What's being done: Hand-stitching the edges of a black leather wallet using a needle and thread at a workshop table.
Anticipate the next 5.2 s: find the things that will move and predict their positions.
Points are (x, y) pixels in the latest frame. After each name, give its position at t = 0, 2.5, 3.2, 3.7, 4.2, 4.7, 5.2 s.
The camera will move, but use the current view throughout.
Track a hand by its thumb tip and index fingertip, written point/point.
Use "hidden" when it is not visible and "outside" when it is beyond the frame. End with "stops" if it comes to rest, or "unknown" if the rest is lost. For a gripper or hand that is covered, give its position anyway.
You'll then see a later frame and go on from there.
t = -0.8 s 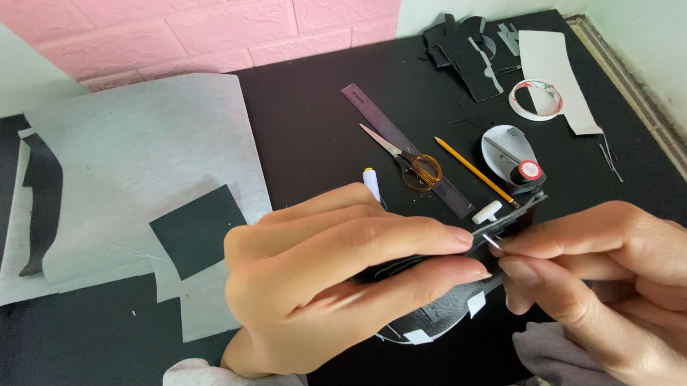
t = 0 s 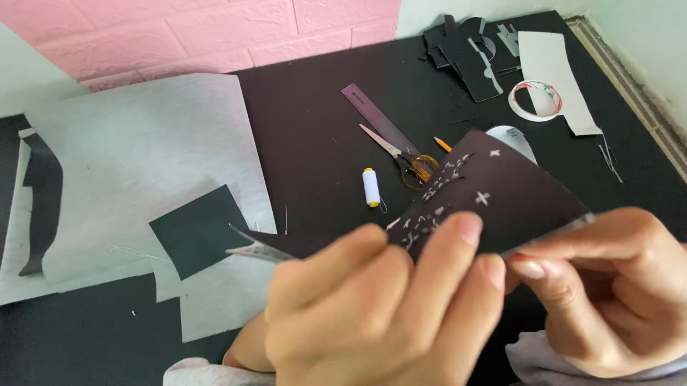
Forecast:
black leather wallet with stitched stars: (435, 214) (426, 245) (429, 256) (428, 255) (420, 252) (423, 200) (429, 180)
left hand: (482, 240)/(478, 251) (405, 359)/(453, 290) unknown
right hand: (531, 255)/(530, 244) (545, 320)/(543, 287) (588, 312)/(585, 323) (435, 345)/(424, 315) (547, 314)/(527, 309) (499, 246)/(503, 240) (496, 202)/(498, 209)

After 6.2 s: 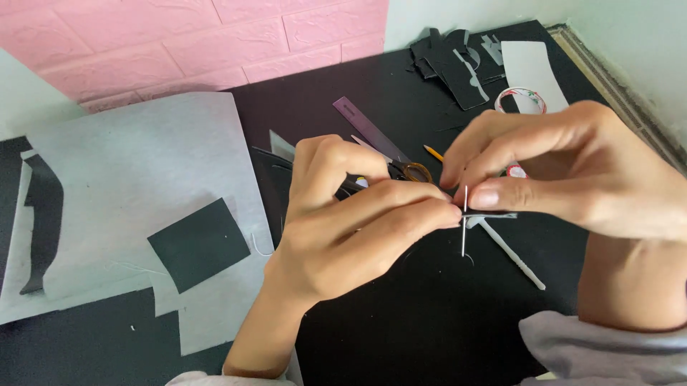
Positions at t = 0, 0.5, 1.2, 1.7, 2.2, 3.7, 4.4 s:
black leather wallet with stitched stars: (403, 195) (402, 201) (411, 211) (416, 228) (433, 252) (371, 156) (388, 199)
sewing needle with black thread: (464, 220) (459, 163) (460, 57) hidden hidden (501, 249) (534, 297)
left hand: (441, 191)/(447, 206) (445, 186)/(441, 191) (440, 185)/(429, 177) (432, 191)/(422, 183) (461, 218)/(453, 204) (429, 195)/(435, 203) (476, 254)/(469, 263)
right hand: (475, 194)/(460, 205) (464, 144)/(443, 151) (515, 21)/(511, 34) outside/(620, 8) outside (518, 214)/(499, 226) (586, 296)/(567, 271)

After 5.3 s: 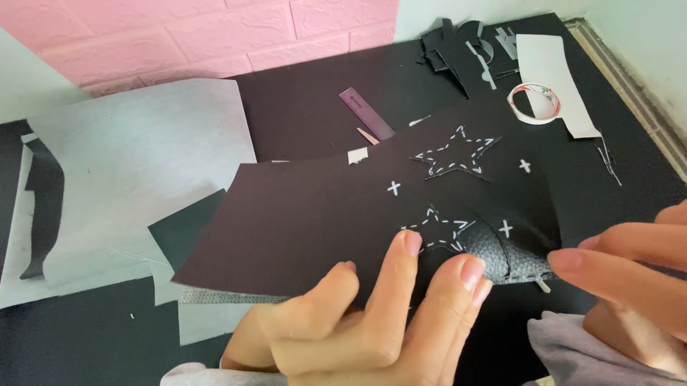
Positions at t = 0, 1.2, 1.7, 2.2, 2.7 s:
black leather wallet with stitched stars: (381, 209) (386, 229) (385, 229) (384, 230) (426, 240)
left hand: (470, 265)/(474, 274) (426, 290)/(415, 257) (416, 297)/(460, 293) (412, 286)/(444, 281) (467, 232)/(473, 230)

